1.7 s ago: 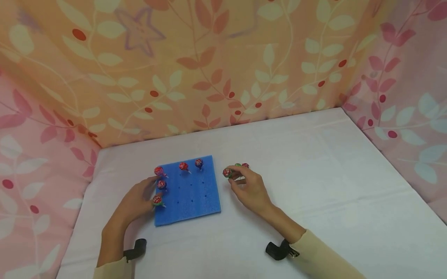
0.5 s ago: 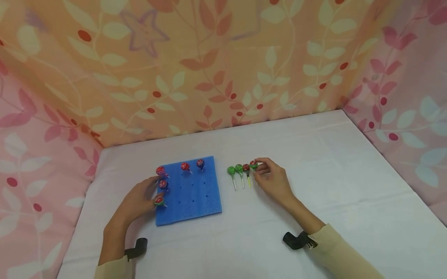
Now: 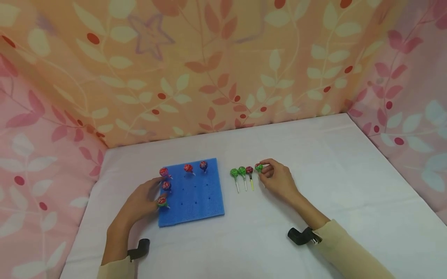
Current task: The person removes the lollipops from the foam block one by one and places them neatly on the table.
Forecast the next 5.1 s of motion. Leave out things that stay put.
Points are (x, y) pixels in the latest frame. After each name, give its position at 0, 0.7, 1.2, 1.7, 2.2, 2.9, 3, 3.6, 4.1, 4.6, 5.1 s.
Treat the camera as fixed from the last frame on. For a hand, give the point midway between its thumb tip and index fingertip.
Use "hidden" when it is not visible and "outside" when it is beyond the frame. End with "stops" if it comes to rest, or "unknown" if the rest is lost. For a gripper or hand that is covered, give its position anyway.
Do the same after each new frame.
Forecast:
right hand: (259, 171) (258, 171) (259, 169) (246, 169) (227, 170) (209, 171) (208, 171) (202, 168) (201, 168) (203, 165) (201, 162)

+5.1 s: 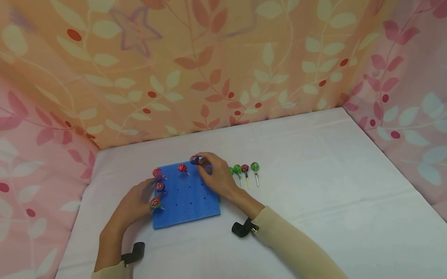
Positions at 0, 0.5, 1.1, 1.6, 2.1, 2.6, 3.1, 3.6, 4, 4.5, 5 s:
purple lollipop: (194, 160) (195, 161) (210, 162) (226, 160) (240, 161) (253, 161) (260, 163) (263, 164) stops
right hand: (195, 162) (195, 165) (210, 165) (227, 165) (240, 165) (254, 165) (262, 166) (265, 168) stops

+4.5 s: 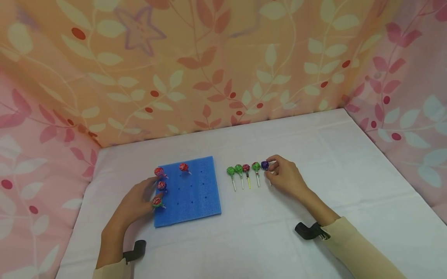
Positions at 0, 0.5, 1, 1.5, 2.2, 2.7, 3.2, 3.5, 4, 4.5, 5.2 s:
right hand: (266, 168) (267, 169) (264, 167) (250, 166) (226, 175) (208, 176) (199, 173) (194, 173) (185, 170) stops

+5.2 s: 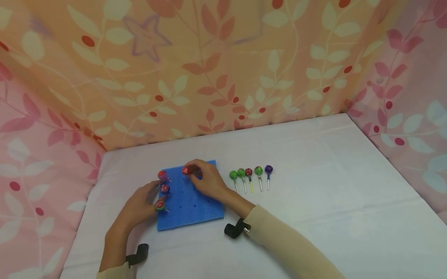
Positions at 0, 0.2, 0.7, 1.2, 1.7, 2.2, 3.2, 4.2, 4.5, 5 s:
red lollipop: (186, 170) (190, 168) (201, 166) (219, 166) (226, 162) (232, 162) (263, 163) (278, 165) (278, 163) (276, 167)
right hand: (186, 172) (188, 170) (200, 171) (217, 169) (224, 167) (231, 166) (263, 168) (278, 169) stops

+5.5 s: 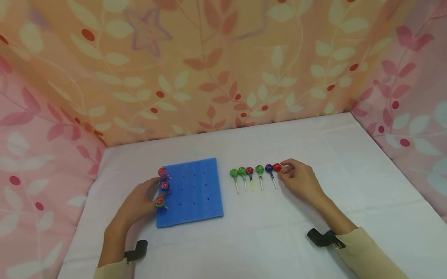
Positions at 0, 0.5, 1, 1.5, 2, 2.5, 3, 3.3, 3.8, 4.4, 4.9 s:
right hand: (280, 171) (280, 168) (267, 170) (237, 185) (211, 195) (190, 201) (178, 202) (170, 201) (158, 205) stops

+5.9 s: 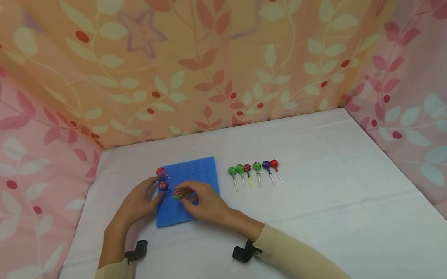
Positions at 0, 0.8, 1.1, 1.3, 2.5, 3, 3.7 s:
green and red lollipop: (178, 194) (213, 187) (223, 184) (229, 184) (267, 165) (279, 161) (283, 161)
right hand: (176, 198) (212, 190) (222, 187) (229, 187) (268, 168) (279, 164) (284, 164)

